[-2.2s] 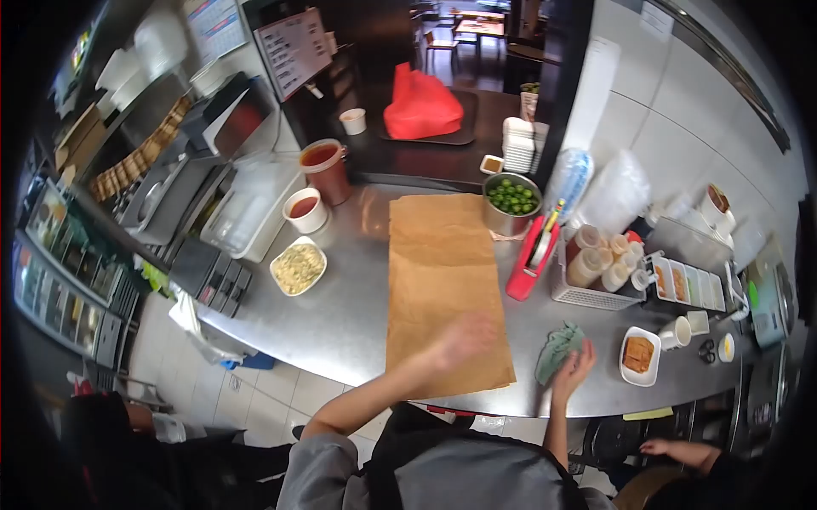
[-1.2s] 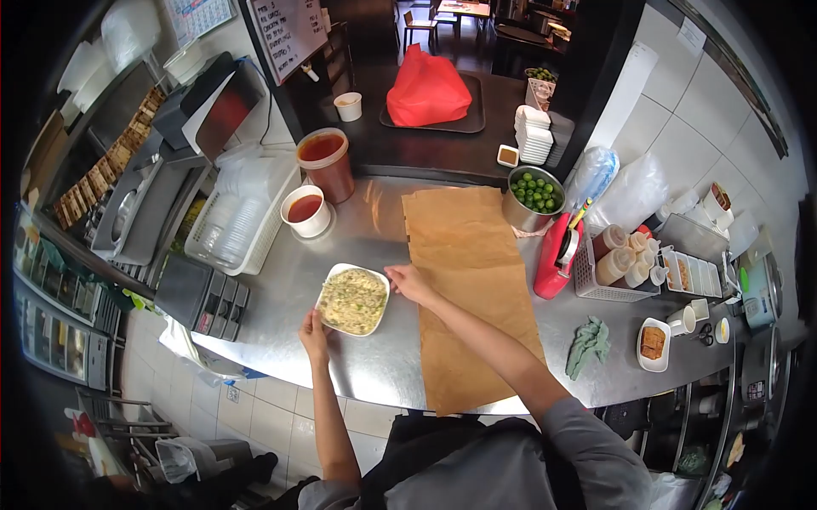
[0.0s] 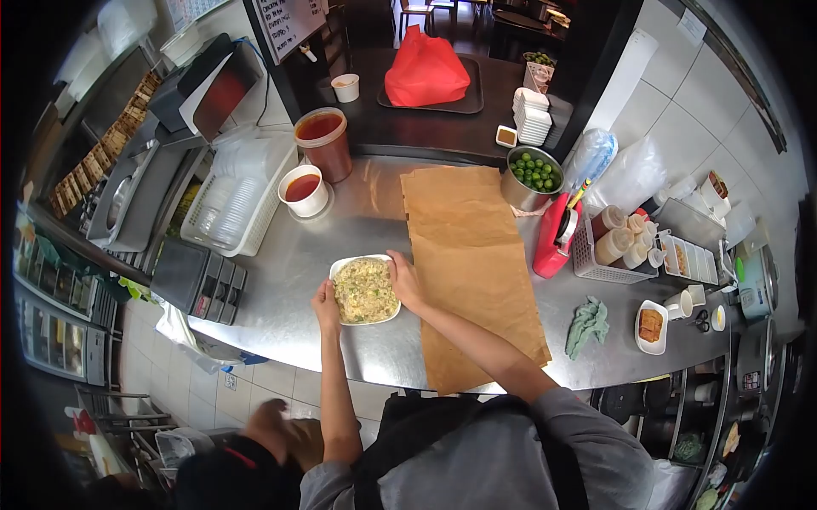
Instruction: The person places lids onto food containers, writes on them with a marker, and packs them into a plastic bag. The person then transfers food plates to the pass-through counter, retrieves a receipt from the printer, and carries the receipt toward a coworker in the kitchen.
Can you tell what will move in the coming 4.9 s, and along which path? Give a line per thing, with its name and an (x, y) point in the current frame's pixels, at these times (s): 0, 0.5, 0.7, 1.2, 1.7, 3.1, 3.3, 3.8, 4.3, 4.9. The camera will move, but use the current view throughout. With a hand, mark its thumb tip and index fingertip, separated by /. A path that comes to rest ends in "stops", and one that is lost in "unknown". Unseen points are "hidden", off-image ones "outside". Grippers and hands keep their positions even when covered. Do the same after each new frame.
white square bowl of fried rice: (365, 289) (373, 298) (375, 299) (379, 304) (376, 278) (458, 130) stops
white dish of fried brown slices: (651, 326) (651, 326) (651, 326) (651, 326) (651, 326) (651, 326) (651, 326) (651, 326) (650, 334) (511, 215)
left hand: (329, 279)/(335, 274) (331, 282)/(336, 286) (334, 292)/(339, 297) (353, 322)/(352, 310) (348, 302)/(346, 283) (370, 111)/(350, 116) (365, 111)/(346, 118) (460, 223)/(444, 197) (470, 306)/(466, 278) (424, 328)/(432, 314)
right hand: (391, 257)/(391, 248) (384, 258)/(380, 256) (382, 258)/(379, 255) (375, 291)/(369, 288) (408, 272)/(407, 278) (556, 467)/(559, 465) (556, 463)/(556, 462) (640, 354)/(640, 359) (648, 348)/(647, 343) (538, 245)/(534, 228)

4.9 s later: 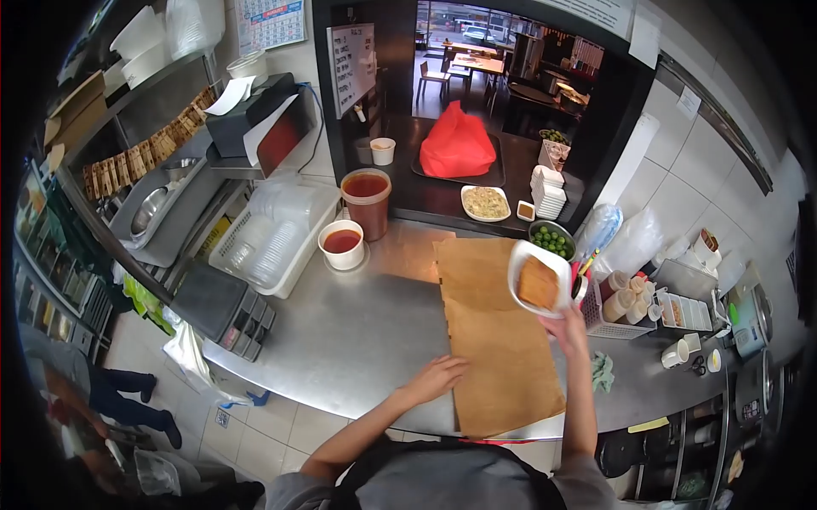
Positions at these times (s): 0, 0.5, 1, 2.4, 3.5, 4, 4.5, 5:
white dish of fried brown slices: (539, 280) (428, 206) (430, 199) stops
white paper receipt: (231, 96) (231, 96) (231, 96) (503, 107) (593, 335) (590, 333) (609, 307) (681, 100)
white paper receipt: hidden hidden hidden (372, 315) (571, 363) (566, 362) (577, 341) (576, 315)
left hand: (460, 377)/(467, 365) (249, 297)/(244, 292) (202, 105)/(198, 78) (369, 323)/(355, 302) (567, 358)/(559, 359) (562, 360)/(553, 356) (571, 335)/(566, 330) (580, 327)/(581, 321)
right hand: (560, 305)/(556, 291) (441, 217)/(443, 211) (438, 226)/(438, 224) (518, 124)/(507, 111) (694, 106)/(698, 109) (678, 113)/(674, 101) (675, 204)/(667, 199) (677, 112)/(673, 102)

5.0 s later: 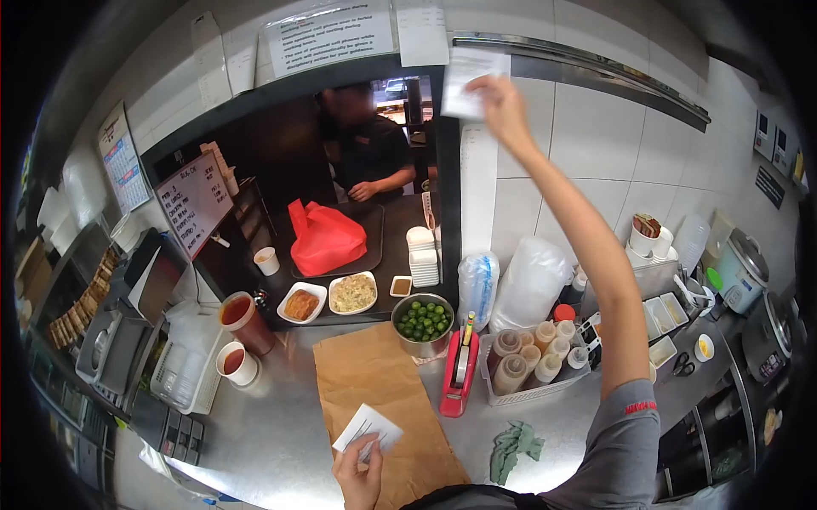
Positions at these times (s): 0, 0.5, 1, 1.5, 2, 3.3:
white paper receipt: (472, 83) (525, 74) (510, 113) hidden hidden hidden
white paper receipt: (368, 433) (371, 456) outside outside hidden hidden
left hand: (378, 445)/(376, 439) (371, 462)/(368, 445) outside/(303, 509) unknown
right hand: (486, 101)/(470, 93) (537, 80)/(529, 61) (338, 406)/(331, 398) outside unknown

